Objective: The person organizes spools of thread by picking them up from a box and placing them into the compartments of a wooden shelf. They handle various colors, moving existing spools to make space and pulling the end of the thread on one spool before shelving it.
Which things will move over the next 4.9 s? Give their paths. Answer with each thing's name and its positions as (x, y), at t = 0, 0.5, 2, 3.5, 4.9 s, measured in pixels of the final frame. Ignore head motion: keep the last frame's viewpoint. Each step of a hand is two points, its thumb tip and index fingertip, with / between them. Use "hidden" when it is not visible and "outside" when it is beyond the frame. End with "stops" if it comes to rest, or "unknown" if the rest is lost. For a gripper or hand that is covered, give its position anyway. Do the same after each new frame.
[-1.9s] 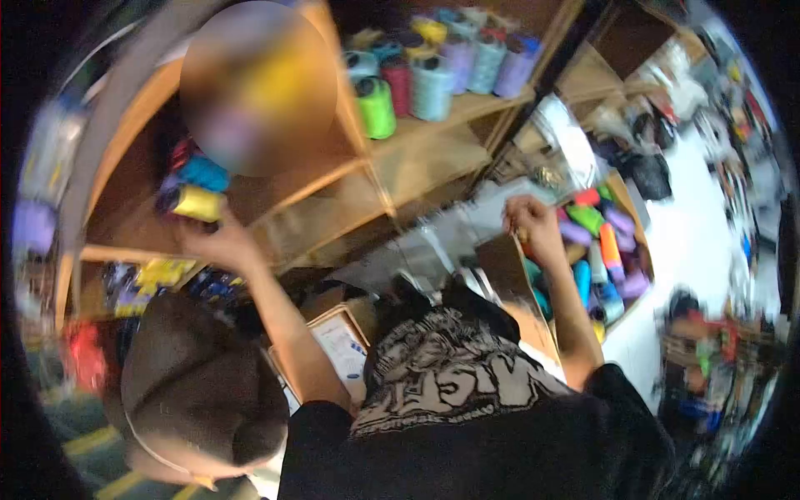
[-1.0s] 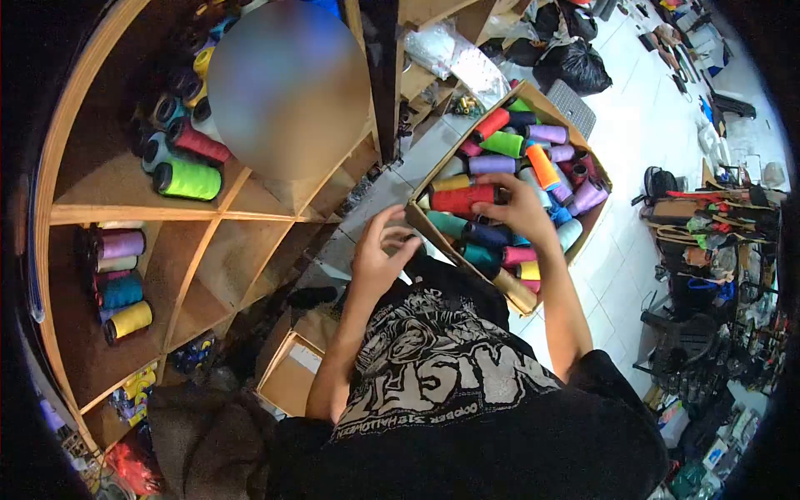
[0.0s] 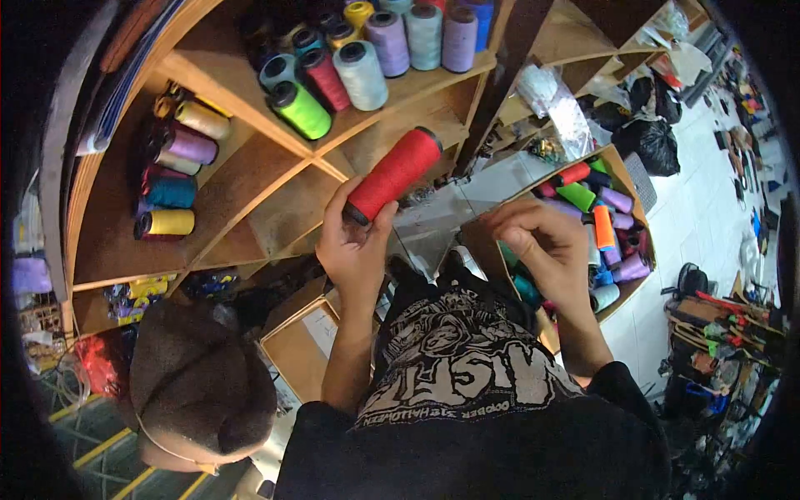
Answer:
red thread spool: (394, 175) (366, 174) (332, 190) hidden (240, 90)
sea green thread spool: hidden hidden hidden (505, 240) (221, 180)
left hand: (387, 204)/(354, 179) (361, 210)/(323, 184) (311, 234)/(275, 214) (244, 121)/(235, 116) (216, 185)/(215, 167)
right hand: (495, 236)/(496, 233) (403, 203)/(396, 199) (336, 193)/(334, 203) (502, 262)/(518, 250) (516, 258)/(521, 236)

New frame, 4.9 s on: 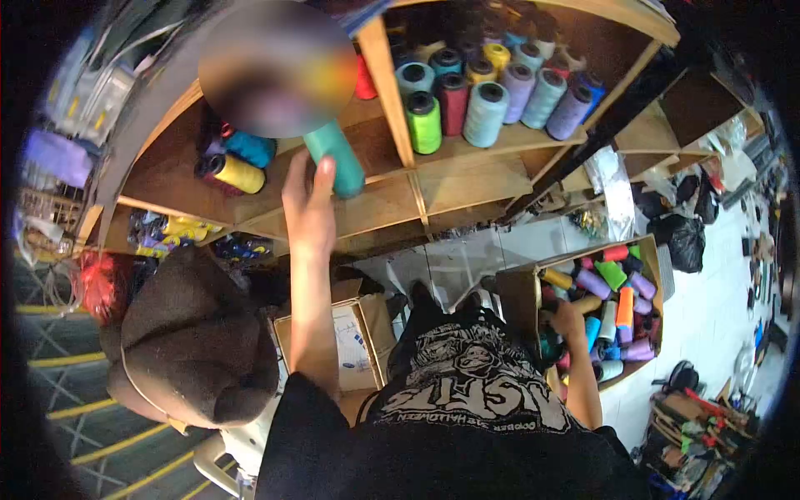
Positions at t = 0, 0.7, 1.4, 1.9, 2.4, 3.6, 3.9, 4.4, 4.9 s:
sea green thread spool: (334, 157) (333, 83) stops
navy thread spool: hidden (524, 281) (341, 158) (362, 86) (354, 86) stops
crimson thread spool: hidden hidden hidden hidden hidden (492, 295) (460, 277) (305, 157) (352, 112)
lavender thread spool: (592, 284) (592, 284) (592, 284) (592, 284) (592, 284) (592, 284) (587, 281) (576, 274) (526, 262)
left hand: (327, 160)/(324, 141) (349, 99)/(320, 91) (368, 178)/(346, 169) (371, 111)/(353, 102) (337, 149)/(326, 143) (498, 295)/(497, 282) (449, 269)/(460, 259) (317, 158)/(296, 146) (365, 120)/(341, 96)
right hand: (546, 315)/(555, 296) (518, 283)/(534, 263) (373, 214)/(392, 160) (563, 286)/(571, 275) (554, 297)/(568, 290) (547, 288)/(547, 280) (590, 282)/(591, 273) (569, 275)/(577, 266) (520, 268)/(532, 251)

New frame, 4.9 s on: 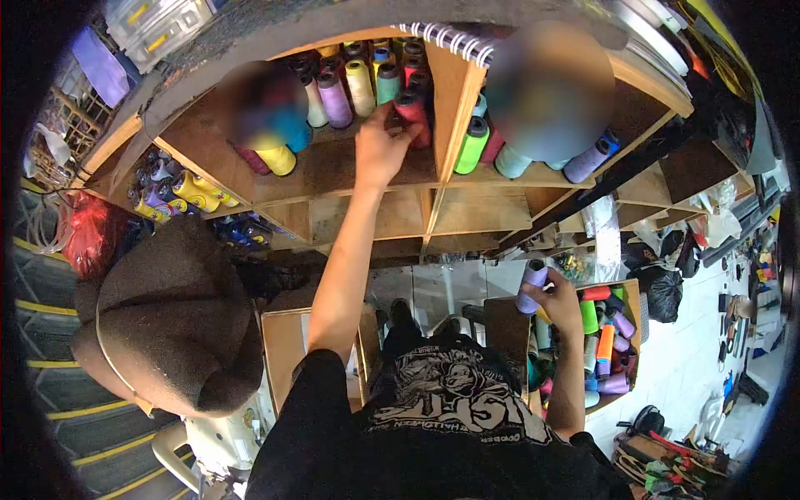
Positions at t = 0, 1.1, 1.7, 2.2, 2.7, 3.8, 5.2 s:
lavender thread spool: (531, 286) (425, 214) (433, 212) (422, 135) stops
bright blue thread spool: (571, 366) (571, 366) (571, 366) (575, 361) (577, 357) (540, 296) (389, 108)
neon orange thread spool: (605, 343) (605, 343) (605, 343) (605, 343) (605, 343) (607, 337) (475, 289)
left hand: (417, 129)/(400, 102) (434, 240)/(410, 209) (439, 231)/(416, 204) (428, 159)/(407, 141) (435, 180)/(419, 163) (538, 302)/(529, 288) (403, 123)/(378, 102)
right hand: (526, 290)/(537, 277) (425, 225)/(436, 194) (447, 221)/(455, 213) (549, 281)/(548, 276) (564, 362)/(588, 353) (601, 342)/(609, 343) (479, 311)/(477, 300)

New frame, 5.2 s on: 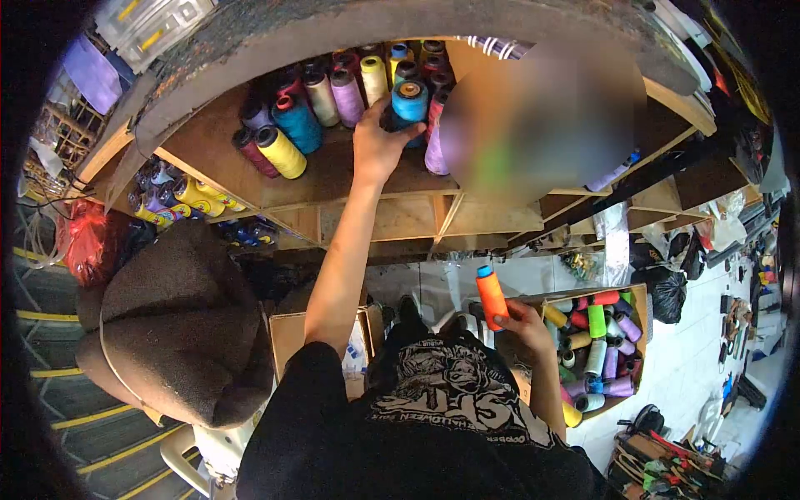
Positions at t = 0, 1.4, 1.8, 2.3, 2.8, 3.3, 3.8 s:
neon orange thread spool: (491, 297) (412, 141) stops
teal thread spool: hidden hidden hidden hidden (570, 344) (575, 312) (367, 152)
left hand: (422, 126)/(395, 102) (412, 163)/(396, 139) (412, 160)/(395, 144) (415, 163)/(395, 139) (518, 298)/(522, 282) (558, 333)/(557, 299) (381, 169)/(360, 150)
right hand: (495, 320)/(492, 308) (552, 331)/(558, 326) (536, 363)/(540, 358) (528, 367)/(527, 352) (568, 355)/(583, 336) (570, 319)/(578, 297) (551, 331)/(560, 315)

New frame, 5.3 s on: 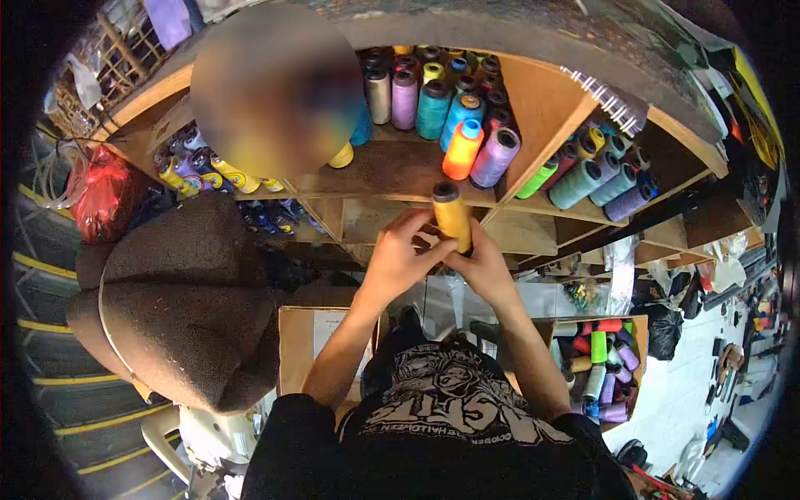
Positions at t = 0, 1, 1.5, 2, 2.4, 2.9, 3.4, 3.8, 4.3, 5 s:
mustard thread spool: (451, 216) (435, 126) stops
maroon thread spool: hidden hidden hidden (541, 310) (510, 275) (410, 122) (409, 117) stops
pink thread spool: (552, 406) (552, 406) (552, 406) (552, 406) (552, 406) (552, 406) (548, 397) (575, 330) (398, 164) (376, 133)
left hand: (452, 243)/(443, 216) (437, 150)/(419, 129) (416, 146)/(400, 130) (519, 325)/(532, 288) (494, 294)/(498, 253) (415, 138)/(395, 122) (411, 140)/(393, 118) (436, 210)/(431, 187) (394, 198)/(368, 167) (389, 179)/(370, 158)
right hand: (439, 251)/(449, 221) (545, 396)/(551, 390) (565, 390)/(567, 383) (551, 323)/(567, 299) (505, 288)/(521, 260) (573, 342)/(579, 336) (550, 401)/(554, 401) (571, 332)/(580, 310) (391, 174)/(398, 132) (388, 134)/(378, 106)

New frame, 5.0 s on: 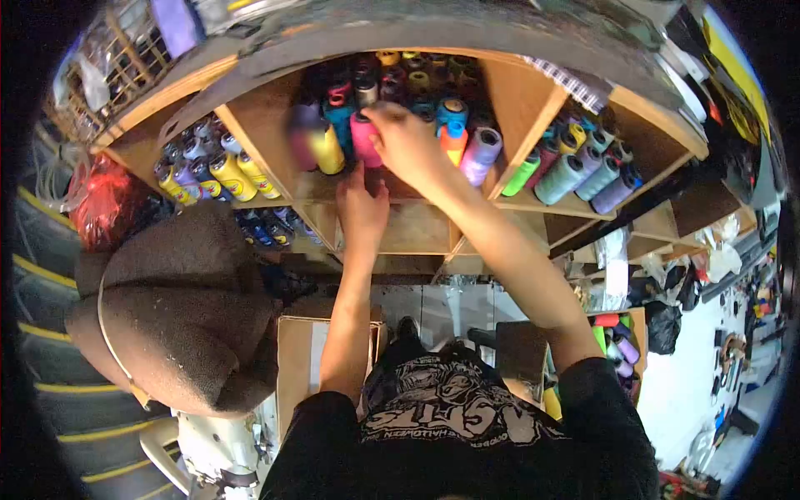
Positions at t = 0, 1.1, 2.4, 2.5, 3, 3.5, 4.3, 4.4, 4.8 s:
yellow thread spool: (552, 403) (555, 397) (386, 190) (356, 183) (308, 161) (298, 158) stops
large pale blue thread spool: hidden (598, 376) (570, 335) (549, 325) (428, 228) (341, 162) (394, 149) stops
left hand: (380, 183)/(361, 163) (541, 312)/(550, 307) (383, 203)/(357, 179) (356, 191)/(328, 172) (323, 173)/(292, 168) (316, 184)/(298, 184) (395, 187)/(377, 164) (401, 184)/(380, 163) (390, 201)/(380, 190)
right hand: (377, 138)/(367, 113) (542, 408)/(557, 398) (586, 342)/(576, 334) (568, 337)/(548, 322) (441, 257)/(432, 219) (340, 189)/(359, 152) (395, 187)/(421, 153) (403, 207)/(419, 171) (586, 322)/(586, 316)

